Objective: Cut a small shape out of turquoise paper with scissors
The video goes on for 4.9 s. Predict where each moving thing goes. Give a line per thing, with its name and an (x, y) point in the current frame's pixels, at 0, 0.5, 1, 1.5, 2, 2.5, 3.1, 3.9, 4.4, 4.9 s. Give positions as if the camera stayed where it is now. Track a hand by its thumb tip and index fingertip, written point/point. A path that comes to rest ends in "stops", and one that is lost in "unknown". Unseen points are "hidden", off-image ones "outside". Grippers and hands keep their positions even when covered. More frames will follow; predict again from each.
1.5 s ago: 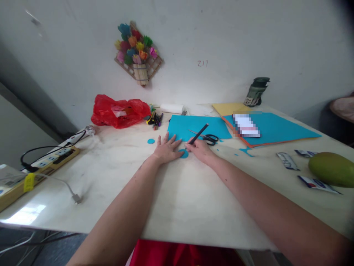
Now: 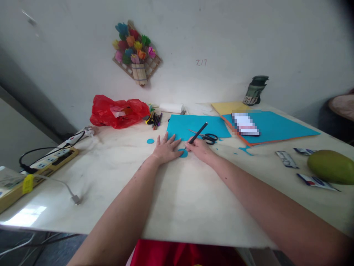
black pencil: (197, 134) (197, 135) (197, 134) (197, 134) (197, 133) (197, 133) (197, 134) (197, 133) (194, 126) (197, 145)
right hand: (185, 144)/(185, 146) (185, 144)/(186, 146) (186, 144)/(187, 147) (186, 144)/(187, 147) (186, 144)/(187, 147) (186, 144)/(187, 147) (186, 145)/(187, 147) (187, 144)/(189, 146) (188, 138)/(194, 144) (191, 141)/(198, 149)

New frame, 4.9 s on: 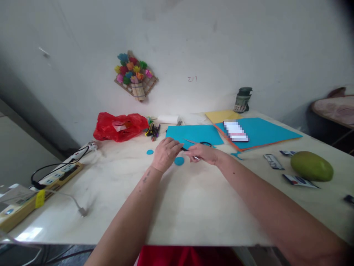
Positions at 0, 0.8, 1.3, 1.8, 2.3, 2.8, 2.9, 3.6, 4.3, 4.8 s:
black pencil: (191, 153) (155, 141) (158, 145) (158, 148) stops
black-handled scissors: (200, 144) (200, 144) (198, 144) (198, 144) (199, 143) (198, 139) (199, 137) (192, 144) stops
larger turquoise paper circle: (179, 161) (179, 161) (179, 161) (180, 161) (180, 161) (181, 164) (181, 164) (180, 157) (181, 153) (179, 152)
left hand: (182, 149)/(184, 146) (156, 144)/(155, 143) (159, 147)/(158, 145) (181, 159)/(175, 156) (181, 160)/(178, 156) (182, 161)/(179, 160) (182, 161)/(179, 159) (184, 154)/(178, 151) (181, 146)/(181, 152) (180, 148)/(178, 151)
right hand: (185, 150)/(192, 157) (208, 146)/(208, 144) (209, 149)/(205, 147) (208, 145)/(203, 144) (207, 144)/(203, 144) (208, 143)/(203, 137) (205, 142)/(201, 134) (187, 151)/(186, 142) (186, 151)/(185, 142) (184, 149)/(186, 142)

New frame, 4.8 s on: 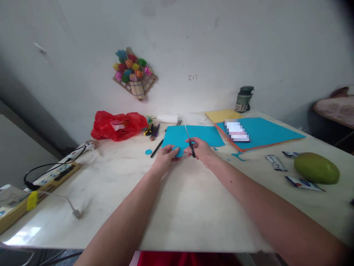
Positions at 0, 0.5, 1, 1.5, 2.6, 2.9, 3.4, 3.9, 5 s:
black-handled scissors: (190, 143) (192, 143) (190, 144) (192, 147) (190, 153) stops
left hand: (180, 148)/(178, 151) (184, 151)/(181, 155) (186, 153)/(182, 154) (178, 147)/(176, 148) (177, 149)/(176, 150) stops
right hand: (184, 150)/(185, 142) (185, 150)/(186, 141) (186, 150)/(186, 141) (188, 149)/(190, 152) (188, 157)/(189, 157) stops

